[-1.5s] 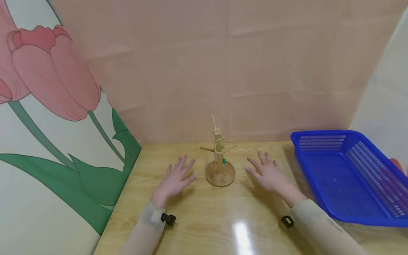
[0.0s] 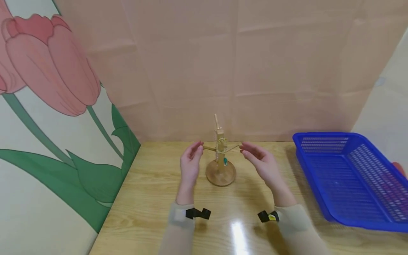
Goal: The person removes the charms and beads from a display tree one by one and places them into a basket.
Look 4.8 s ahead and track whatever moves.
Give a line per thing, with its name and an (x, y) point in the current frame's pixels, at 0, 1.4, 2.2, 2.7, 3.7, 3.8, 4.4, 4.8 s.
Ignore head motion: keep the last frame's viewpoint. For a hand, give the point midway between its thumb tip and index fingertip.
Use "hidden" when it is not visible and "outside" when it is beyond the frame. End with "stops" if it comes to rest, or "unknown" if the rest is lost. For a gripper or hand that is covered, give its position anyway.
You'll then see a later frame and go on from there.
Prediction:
right hand: (251, 148) (233, 142) stops

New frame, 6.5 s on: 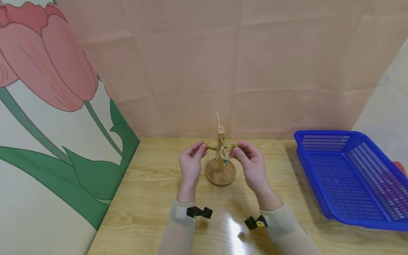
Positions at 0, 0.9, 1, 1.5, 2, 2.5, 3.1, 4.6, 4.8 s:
pale yellow bead bracelet: (228, 152) (236, 150) (238, 149) (262, 143) (300, 138) (326, 144) (328, 151) (323, 161) (323, 161)
right hand: (241, 147) (249, 146) (251, 145) (275, 139) (313, 134) (339, 140) (340, 146) (336, 158) (337, 158)

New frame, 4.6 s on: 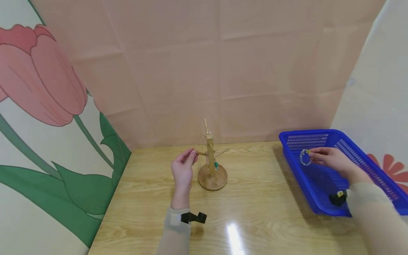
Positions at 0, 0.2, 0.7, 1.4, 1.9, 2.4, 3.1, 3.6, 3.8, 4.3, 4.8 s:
right hand: (318, 153) (318, 153) (316, 156) (314, 158) (317, 160) (318, 158) (320, 155) (322, 151) (319, 151) (316, 147) (310, 142)

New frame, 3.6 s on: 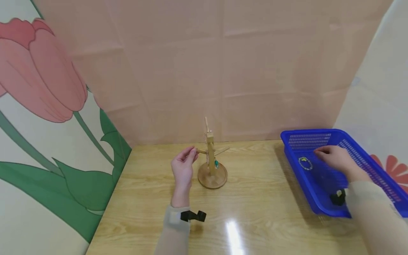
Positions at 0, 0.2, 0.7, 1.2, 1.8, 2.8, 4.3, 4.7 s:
right hand: (323, 152) (321, 151) (318, 148) (312, 142) (290, 137) (240, 158) (223, 158) (221, 157)

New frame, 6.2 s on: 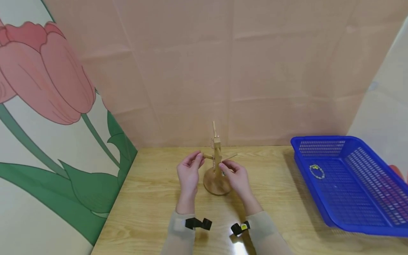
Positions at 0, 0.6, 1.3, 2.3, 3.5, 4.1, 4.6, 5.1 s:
green dangling charm: (223, 173) (225, 172) (233, 172) (238, 168) (247, 160) (260, 151) (270, 156) (290, 157)
right hand: (228, 164) (230, 162) (237, 159) (244, 155) (255, 150) (271, 141) (278, 143) (297, 145)

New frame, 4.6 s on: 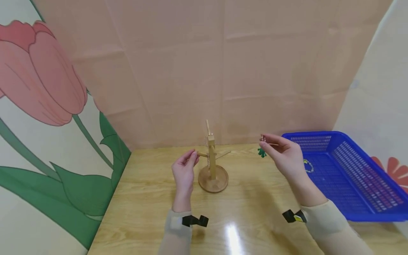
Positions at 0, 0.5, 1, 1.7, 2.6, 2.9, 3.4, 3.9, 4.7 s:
green dangling charm: (262, 151) (281, 152) (299, 153) (312, 154) (322, 166) (321, 168) (324, 177) (328, 180) (323, 184)
right hand: (269, 139) (287, 140) (307, 142) (323, 145) (328, 156) (329, 161) (331, 170) (338, 176) (335, 181)

